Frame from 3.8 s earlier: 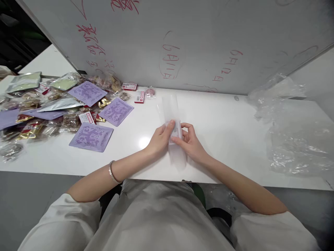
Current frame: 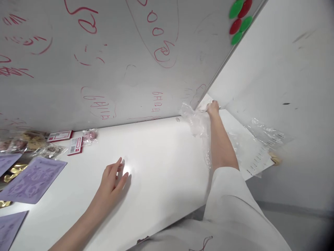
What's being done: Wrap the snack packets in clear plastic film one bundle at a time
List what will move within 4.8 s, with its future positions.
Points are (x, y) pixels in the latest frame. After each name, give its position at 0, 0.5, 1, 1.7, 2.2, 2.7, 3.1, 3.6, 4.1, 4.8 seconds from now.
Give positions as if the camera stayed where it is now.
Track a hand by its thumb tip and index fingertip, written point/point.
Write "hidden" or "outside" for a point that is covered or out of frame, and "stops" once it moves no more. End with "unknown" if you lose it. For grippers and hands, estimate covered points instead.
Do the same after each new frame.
clear plastic film sheet: (198, 125) (173, 146) (122, 202) (118, 196) (125, 189) (130, 186) stops
purple snack packet: (9, 229) (9, 229) (9, 229) (9, 229) (9, 229) outside (127, 205) (119, 213) stops
purple snack packet: (34, 179) (34, 179) (34, 179) (34, 179) (34, 179) (34, 179) (34, 179) (46, 178) (80, 198) (124, 205)
left hand: (125, 173)/(122, 158) (128, 181)/(114, 155) (102, 194)/(96, 195) outside/(89, 247) (58, 219)/(63, 192) outside (131, 202)/(138, 189) (53, 180)/(25, 171) (65, 195)/(74, 173) (50, 248)/(85, 228)

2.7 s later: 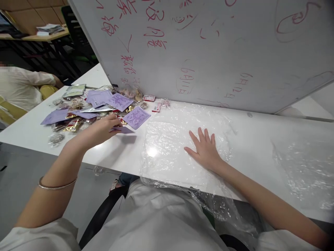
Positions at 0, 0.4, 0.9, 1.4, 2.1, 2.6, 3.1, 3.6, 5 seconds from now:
clear plastic film sheet: (185, 148) (185, 148) (185, 148) (185, 148) (185, 148) (188, 146) (187, 140) (186, 134) (184, 133)
purple snack packet: (121, 130) (185, 157) (183, 156) (183, 156) (183, 156) (183, 156) (184, 152) (184, 145) (182, 146)
purple snack packet: (137, 117) (137, 117) (140, 117) (174, 127) (187, 154) (187, 154) (187, 148) (189, 136) (183, 144)
left hand: (126, 132)/(124, 129) (192, 155)/(198, 149) (143, 119)/(132, 108) (169, 120)/(171, 112) (145, 150)/(161, 152) (149, 155)/(157, 147) (153, 131)/(144, 136) (151, 132)/(149, 126) (152, 146)/(164, 141)
right hand: (185, 147)/(189, 132) (220, 134)/(207, 126) (179, 166)/(172, 146) (189, 148)/(192, 128) (239, 173)/(212, 164) (221, 177)/(218, 172) (225, 142)/(226, 156) (229, 144)/(230, 144) (215, 154)/(204, 146)

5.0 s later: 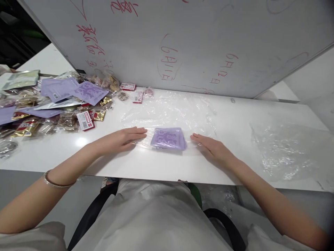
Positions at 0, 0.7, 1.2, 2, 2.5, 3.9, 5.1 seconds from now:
clear plastic film sheet: (170, 125) (172, 127) (177, 130) (176, 125) (173, 129) (173, 105) (175, 111)
purple snack packet: (168, 139) (174, 133) (176, 136) (177, 127) (173, 129) (174, 104) (174, 110)
purple snack packet: (169, 137) (172, 130) (173, 134) (176, 125) (173, 127) (174, 102) (174, 108)
left hand: (135, 144)/(148, 136) (129, 124)/(133, 126) (138, 145)/(150, 128) (136, 117)/(132, 125) (138, 122)/(134, 120) (156, 106)/(164, 102) (169, 110)/(172, 107)
right hand: (201, 144)/(190, 137) (210, 131)/(216, 136) (214, 147)/(212, 127) (219, 128)/(222, 132) (214, 128)/(214, 123) (194, 117)/(204, 92) (173, 119)/(172, 111)

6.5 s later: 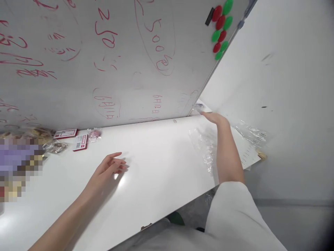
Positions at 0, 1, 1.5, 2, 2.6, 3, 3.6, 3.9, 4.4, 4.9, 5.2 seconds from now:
clear plastic film sheet: (209, 148) (121, 175) (127, 142) (135, 185) (120, 201) stops
purple snack packet: outside outside outside outside outside outside (135, 190) (133, 192) stops
red and white barcode packet: outside outside outside outside hidden hidden outside outside (131, 193) stops
gold stick snack packet: outside outside outside outside outside outside outside outside outside outside (99, 191)
left hand: (121, 158)/(122, 154) (89, 178)/(90, 182) (3, 147)/(34, 139) (70, 153)/(75, 139) (35, 160)/(7, 152) (1, 171)/(20, 156) (9, 199)/outside (2, 203)/outside (109, 192)/(112, 185) (10, 192)/(28, 171) (123, 183)/(134, 159)
right hand: (200, 114)/(205, 117) (131, 106)/(134, 117) (198, 92)/(198, 113) (160, 140)/(160, 137) (133, 176)/(130, 158) (130, 177)/(126, 154) (133, 177)/(131, 166) (144, 174)/(137, 161) (138, 191)/(126, 188) (145, 183)/(136, 179) (125, 183)/(121, 172)

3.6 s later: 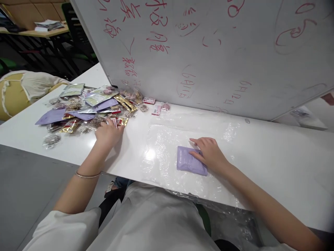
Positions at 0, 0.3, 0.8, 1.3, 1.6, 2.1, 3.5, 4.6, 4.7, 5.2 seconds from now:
clear plastic film sheet: (190, 160) (190, 160) (190, 160) (190, 160) (190, 160) (190, 160) (197, 141) (196, 140) (196, 140) (194, 138)
purple snack packet: (191, 160) (192, 160) (192, 160) (192, 160) (192, 160) (192, 160) (197, 147) (192, 150) (193, 150) (194, 138)
red and white barcode packet: (114, 123) (113, 120) (190, 159) (192, 160) (192, 160) (192, 160) hidden hidden hidden hidden
gold stick snack packet: (122, 121) (122, 121) (122, 121) (123, 117) (181, 142) (198, 148) (199, 143) (191, 145) (190, 145) (195, 146)
left hand: (122, 125)/(106, 118) (125, 125)/(113, 115) (173, 150)/(173, 147) (125, 121)/(131, 114) (192, 147)/(204, 134) (178, 155)/(189, 147) (154, 127)/(151, 135) (163, 142)/(172, 141) (160, 141)/(167, 142) (159, 133)/(160, 140)
right hand: (190, 150)/(189, 141) (204, 152)/(201, 138) (195, 162)/(186, 154) (207, 158)/(199, 151) (197, 148)/(189, 139) (203, 143)/(197, 143) (235, 150)/(238, 165) (221, 158)/(208, 150) (225, 157)/(215, 158) (226, 148)/(225, 153)

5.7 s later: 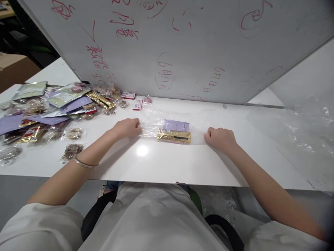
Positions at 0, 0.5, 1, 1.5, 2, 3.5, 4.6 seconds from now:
clear plastic film sheet: (174, 127) (175, 127) (174, 125) (174, 131) (176, 130) (167, 132) (180, 137)
purple snack packet: (176, 127) (176, 127) (179, 125) (173, 132) (174, 132) (169, 139) (182, 140)
red and white barcode packet: hidden (176, 139) (180, 126) (175, 126) hidden hidden hidden
gold stick snack packet: (174, 137) (175, 132) (173, 120) (165, 125) (163, 125) hidden hidden
left hand: (139, 130)/(137, 129) (144, 134)/(156, 127) (139, 124)/(142, 128) (136, 126)/(136, 123) (187, 141)/(188, 130) (164, 133)/(172, 124) (174, 138)/(185, 136)
right hand: (210, 134)/(210, 138) (201, 140)/(191, 131) (207, 128)/(204, 133) (207, 133)/(214, 128) (205, 127)/(206, 129) (167, 136)/(159, 132) (182, 151)/(179, 130)

